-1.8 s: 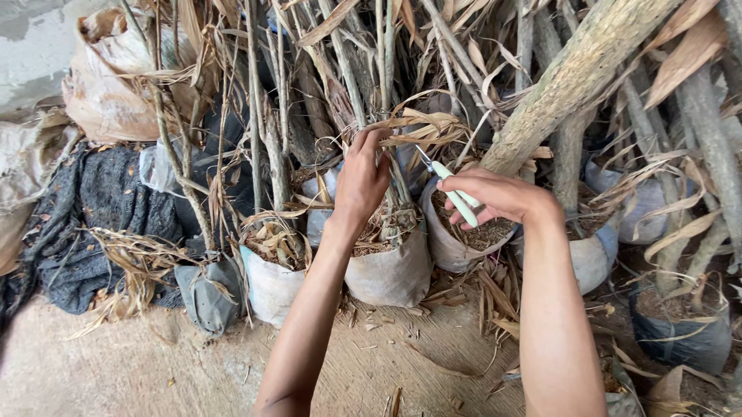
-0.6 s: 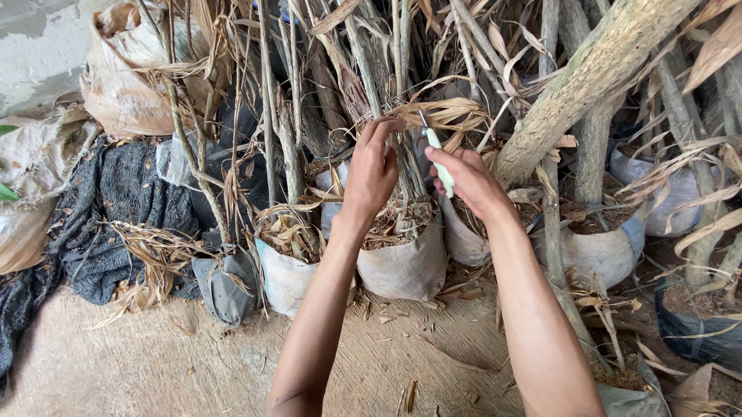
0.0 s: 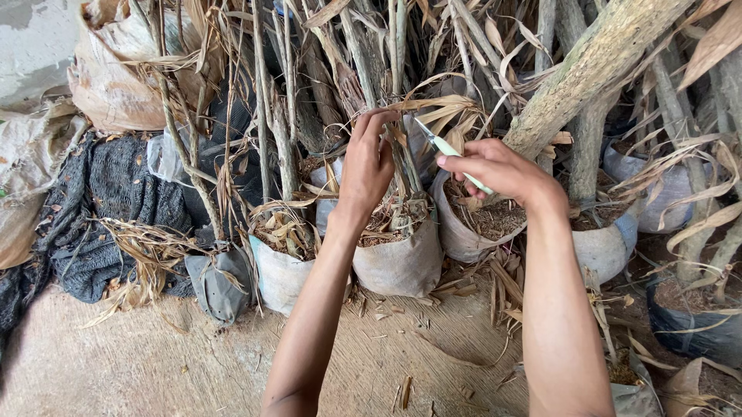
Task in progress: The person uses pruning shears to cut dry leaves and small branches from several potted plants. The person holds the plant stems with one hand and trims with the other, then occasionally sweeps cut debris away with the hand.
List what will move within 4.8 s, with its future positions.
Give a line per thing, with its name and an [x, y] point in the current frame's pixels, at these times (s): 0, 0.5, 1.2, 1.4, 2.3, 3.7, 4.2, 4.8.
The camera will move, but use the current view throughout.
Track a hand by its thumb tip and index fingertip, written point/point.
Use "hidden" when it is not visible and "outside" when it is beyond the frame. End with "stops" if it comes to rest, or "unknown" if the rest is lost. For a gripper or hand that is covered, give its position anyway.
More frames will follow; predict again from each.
pale green pruning shears: [449, 152] [451, 151] [445, 135] [442, 148] [462, 130] [454, 125] [435, 111] [444, 124]
left hand: [381, 144]/[395, 117] [381, 144]/[397, 116] [387, 145]/[400, 117] [387, 144]/[398, 116] [390, 136]/[390, 99] [388, 137]/[393, 102] stops
right hand: [442, 164]/[462, 182] [441, 148]/[449, 169] [435, 141]/[437, 153] [435, 157]/[448, 174] [461, 124]/[454, 144] [447, 123]/[445, 138] [427, 114]/[430, 131] [436, 129]/[438, 142]

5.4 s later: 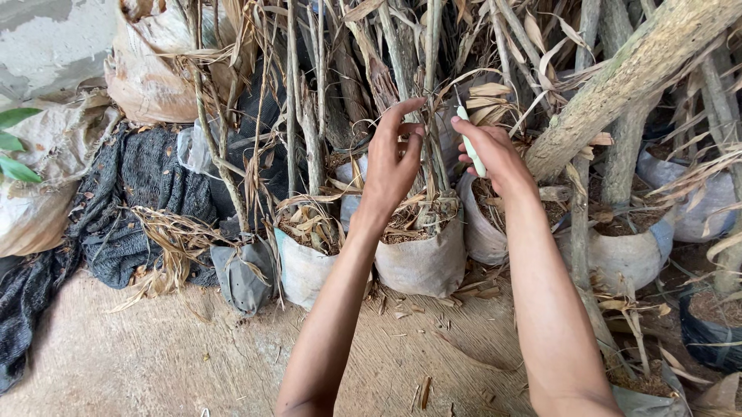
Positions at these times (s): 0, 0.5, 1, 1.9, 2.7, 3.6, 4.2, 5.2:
pale green pruning shears: [466, 127] [459, 131] [474, 142] [464, 135] [478, 122] [499, 134] [516, 119] [541, 83]
left hand: [413, 133]/[420, 100] [418, 132]/[424, 102] [449, 111]/[427, 95] [417, 120]/[422, 119] [415, 125]/[413, 112] [420, 128]/[424, 117] stops
right hand: [457, 121]/[457, 136] [462, 130]/[450, 134] [471, 150]/[464, 150] [469, 140]/[456, 144] [473, 123]/[469, 133] [518, 120]/[482, 145] [534, 108]/[498, 131] [598, 73]/[501, 99]

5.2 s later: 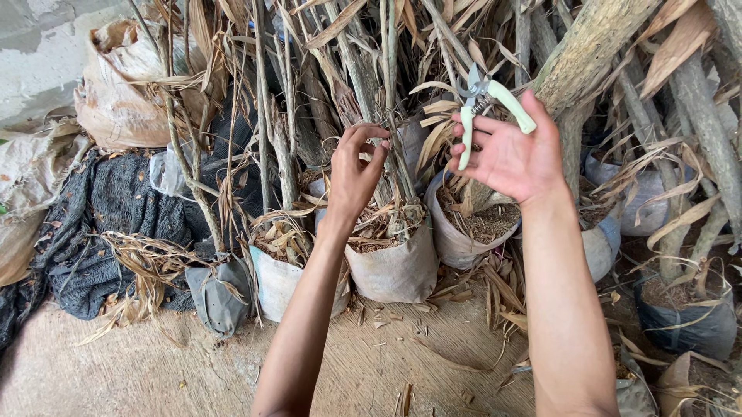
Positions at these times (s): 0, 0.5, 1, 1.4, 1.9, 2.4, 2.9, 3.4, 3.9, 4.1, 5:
pale green pruning shears: [483, 102] [465, 104] [452, 110] [458, 112] [449, 124] [444, 143] [425, 138] [468, 120] [472, 122] [463, 128] [462, 124]
right hand: [526, 91]/[453, 117] [494, 99]/[438, 129] [477, 96]/[429, 135] [466, 101]/[438, 131] [452, 133]/[435, 143] [452, 162]/[439, 165] [439, 153]/[420, 162] [489, 112]/[443, 146] [494, 112]/[447, 145] [482, 118]/[442, 151] [471, 129]/[450, 144]

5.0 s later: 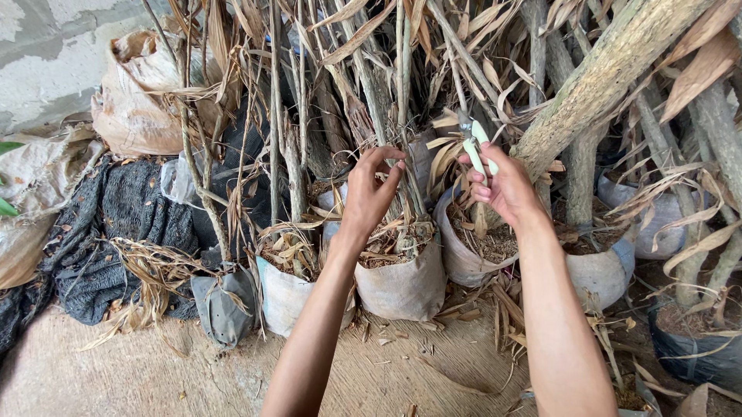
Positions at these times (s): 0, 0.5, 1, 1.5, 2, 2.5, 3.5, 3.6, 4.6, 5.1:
pale green pruning shears: [474, 141] [486, 162] [474, 160] [495, 154] [487, 168] [465, 164] [475, 184] [483, 193] [486, 162] [492, 172]
left hand: [400, 165]/[403, 159] [403, 166]/[406, 161] [406, 167]/[408, 160] [408, 167]/[410, 161] [409, 169]/[410, 163] [411, 170]/[413, 164] [420, 172]/[423, 166] stops
right hand: [483, 147]/[461, 160] [498, 155]/[477, 189] [483, 153]/[466, 178] [503, 156]/[489, 169] [507, 159]/[480, 198] [464, 171]/[463, 189] [479, 196]/[485, 211] [490, 196]/[492, 214] [501, 161]/[485, 178] [494, 177]/[496, 196]

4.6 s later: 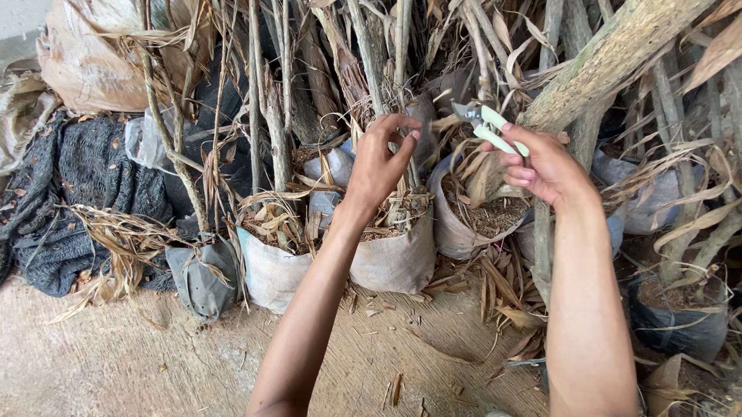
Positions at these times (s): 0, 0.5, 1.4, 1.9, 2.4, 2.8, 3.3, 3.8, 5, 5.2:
pale green pruning shears: [487, 125] [493, 137] [517, 134] [500, 131] [497, 164] [506, 143] [473, 136] [488, 148] [475, 128] [480, 129]
right hand: [503, 125]/[483, 143] [495, 142]/[494, 163] [535, 124]/[499, 167] [513, 131]/[494, 157] [514, 155]/[497, 192] [525, 136]/[500, 169] [471, 141]/[477, 167] [499, 155]/[492, 177] [476, 131]/[471, 155] [476, 134]/[472, 153]

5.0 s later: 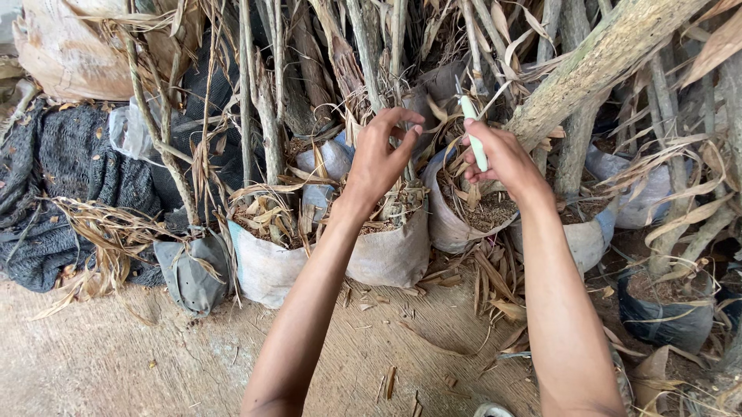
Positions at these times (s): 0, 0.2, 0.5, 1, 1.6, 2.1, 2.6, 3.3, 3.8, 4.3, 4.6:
pale green pruning shears: [471, 119] [476, 121] [473, 145] [490, 112] [483, 104] [489, 125] [474, 126] [476, 102] [489, 114] [484, 118] [468, 117]
left hand: [416, 127]/[419, 122] [412, 129]/[416, 124] [415, 129]/[418, 123] [414, 128]/[417, 123] [415, 128]/[418, 121] [415, 127]/[417, 122] [414, 128]/[417, 121] [414, 128]/[417, 121] [414, 119]/[415, 120] [407, 111]/[418, 127] [402, 108]/[418, 126]
right hand: [472, 123]/[466, 148] [472, 126]/[467, 145] [489, 148]/[482, 171] [526, 97]/[467, 138] [508, 100]/[477, 128] [505, 119]/[485, 155] [481, 119]/[466, 155] [492, 109]/[465, 136] [519, 110]/[478, 138] [502, 109]/[471, 147] [472, 119]/[460, 142]

